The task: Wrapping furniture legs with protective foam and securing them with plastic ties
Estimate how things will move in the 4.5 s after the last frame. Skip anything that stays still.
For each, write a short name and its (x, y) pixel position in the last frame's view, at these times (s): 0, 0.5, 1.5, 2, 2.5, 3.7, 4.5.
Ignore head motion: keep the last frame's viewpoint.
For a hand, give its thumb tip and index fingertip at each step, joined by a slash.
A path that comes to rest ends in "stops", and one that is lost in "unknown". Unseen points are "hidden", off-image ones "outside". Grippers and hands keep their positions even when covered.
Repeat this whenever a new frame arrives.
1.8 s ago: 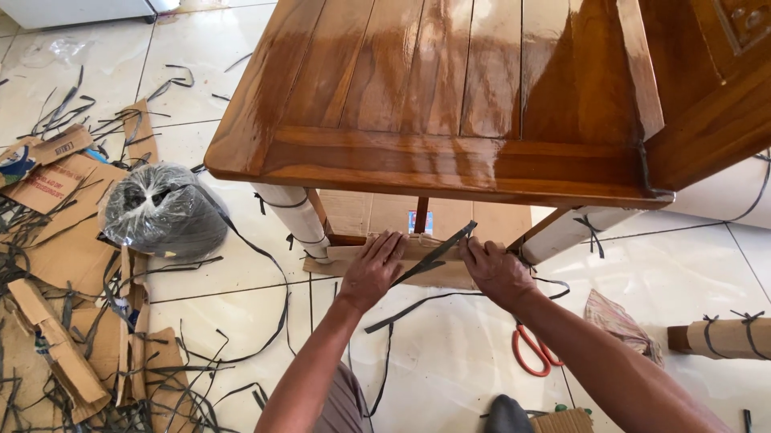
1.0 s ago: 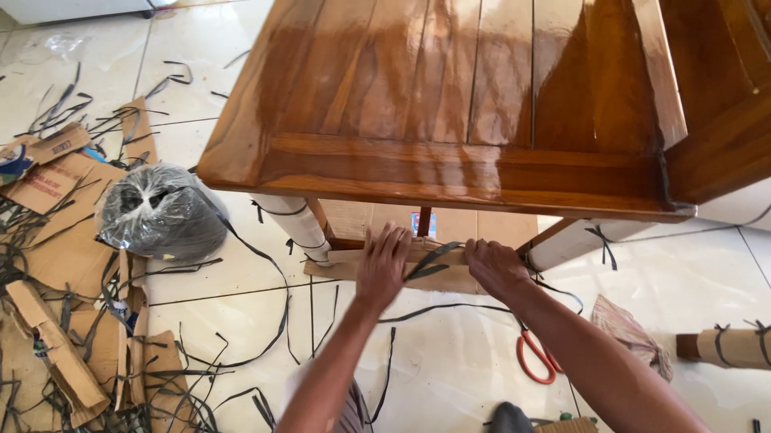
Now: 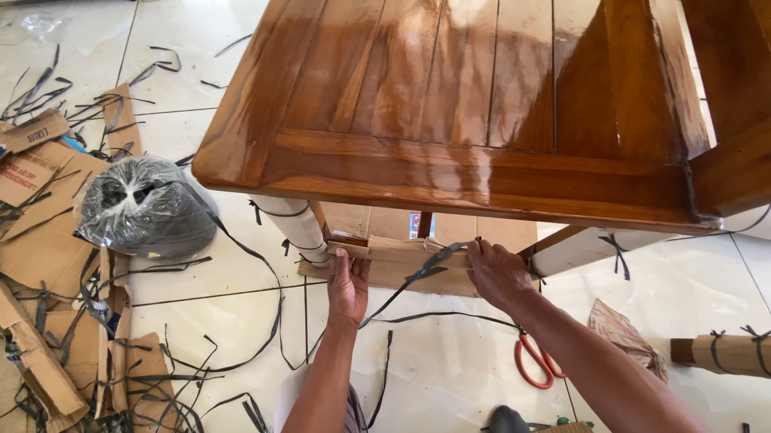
black plastic tie strip: (428, 267) (416, 298) (389, 314) (388, 304) (392, 306) (426, 281) (471, 245)
left hand: (341, 252)/(340, 243) (338, 249)/(340, 237) (323, 260)/(345, 246) (346, 253)/(344, 243) (347, 249)/(345, 237) (344, 251)/(340, 242) (461, 273)/(467, 252)
right hand: (473, 272)/(478, 257) (415, 263)/(413, 252) (357, 263)/(357, 253) (359, 237)/(360, 231) (366, 252)/(362, 235) (463, 265)/(458, 251) (471, 269)/(476, 252)

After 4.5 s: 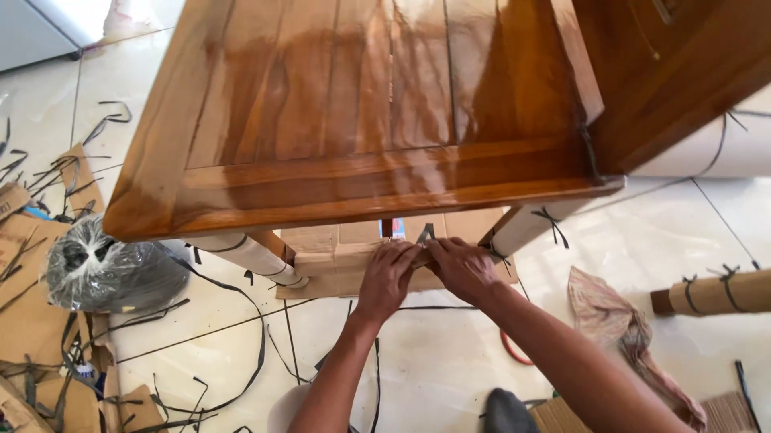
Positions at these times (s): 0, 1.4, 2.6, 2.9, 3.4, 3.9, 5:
black plastic tie strip: (425, 237) (424, 279) (441, 321) (446, 317) (457, 263) (455, 263) (451, 259)
left hand: (418, 266)/(420, 245) (420, 264)/(425, 238) (431, 257)/(423, 229) (462, 239)/(456, 236) (457, 235)/(458, 240) (451, 271)/(451, 266) (443, 270)/(448, 264)
right hand: (429, 260)/(431, 242) (435, 283)/(428, 296) (443, 245)/(443, 253) (447, 251)/(451, 262) (453, 264)/(452, 274) (459, 254)/(450, 265) (454, 263)/(452, 264)

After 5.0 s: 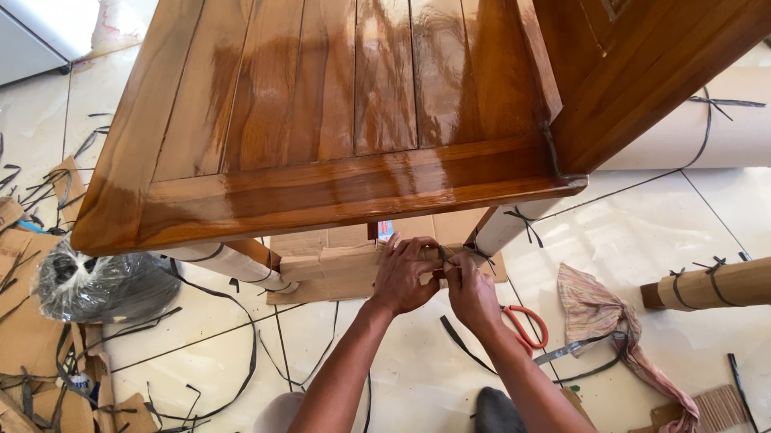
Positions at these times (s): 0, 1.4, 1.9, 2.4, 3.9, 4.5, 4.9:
black plastic tie strip: (446, 265) (442, 263) (451, 260) (449, 266) (464, 264) (455, 258) (449, 257)
left hand: (439, 277)/(443, 270) (435, 271)/(435, 272) (446, 257)/(444, 252) (438, 237)/(434, 242) (453, 248)/(452, 246) (445, 257)/(451, 250) (445, 257)/(448, 252)
right hand: (450, 269)/(448, 270) (445, 261)/(445, 255) (448, 256)/(446, 249) (449, 273)/(446, 275) (469, 270)/(465, 268) (454, 257)/(453, 265) (448, 257)/(450, 256)

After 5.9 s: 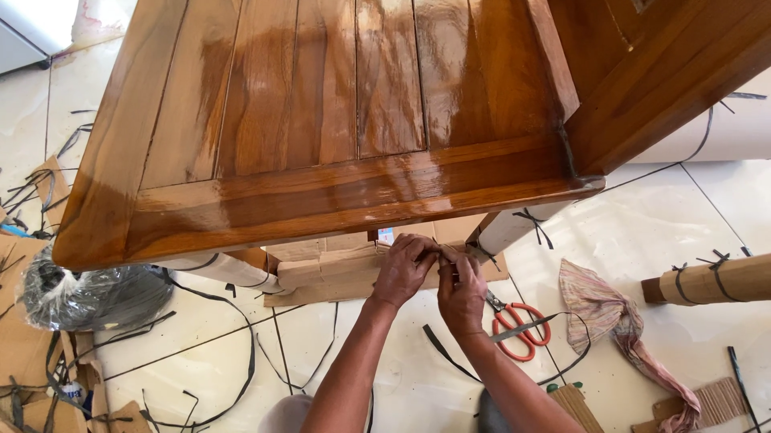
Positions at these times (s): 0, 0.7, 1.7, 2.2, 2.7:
black plastic tie strip: (440, 255) (438, 258) (438, 272) (451, 299) (445, 329)
left hand: (438, 253)/(439, 250) (441, 263)/(435, 263) (435, 245)/(435, 247) (440, 278)/(434, 271) (437, 274)/(441, 274)
right hand: (444, 258)/(443, 252) (445, 263)/(440, 262) (444, 284)/(443, 286) (495, 306)/(498, 298) (518, 346)/(526, 311)

